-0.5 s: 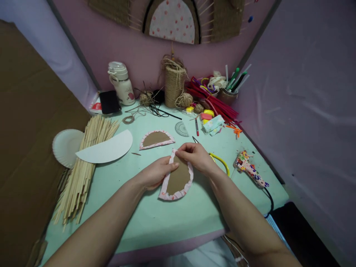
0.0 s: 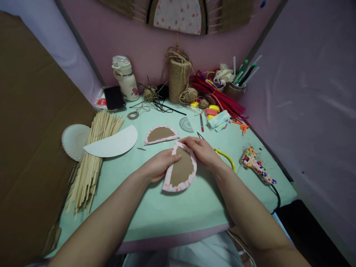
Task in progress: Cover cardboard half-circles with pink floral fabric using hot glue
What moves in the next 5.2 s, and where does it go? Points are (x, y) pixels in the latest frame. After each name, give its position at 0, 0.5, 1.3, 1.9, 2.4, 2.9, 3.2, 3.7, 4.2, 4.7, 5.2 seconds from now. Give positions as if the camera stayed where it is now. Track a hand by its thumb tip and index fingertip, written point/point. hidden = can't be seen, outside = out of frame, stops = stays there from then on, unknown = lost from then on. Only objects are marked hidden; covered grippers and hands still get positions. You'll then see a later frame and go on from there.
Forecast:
cardboard half-circle with pink floral fabric edge: (181, 168) (159, 136) (166, 138) (170, 142) (183, 152) (182, 154) (183, 155) (163, 139) (175, 139) (179, 138) (198, 123)
left hand: (182, 152)/(185, 153) (147, 131)/(153, 124) (168, 137)/(168, 130) (175, 142)/(176, 136) (186, 152)/(189, 149) (187, 152)/(187, 150) (187, 153)/(188, 151) (164, 138)/(164, 131) (186, 149)/(184, 138) (185, 150)/(185, 137) (156, 143)/(151, 125)
right hand: (184, 138)/(180, 144) (171, 149)/(171, 150) (182, 138)/(183, 145) (187, 134)/(191, 148) (193, 132)/(191, 147) (186, 138)/(191, 147) (189, 139)/(192, 147) (177, 156)/(176, 141) (176, 153)/(189, 123) (183, 149)/(196, 120) (198, 134)/(218, 114)

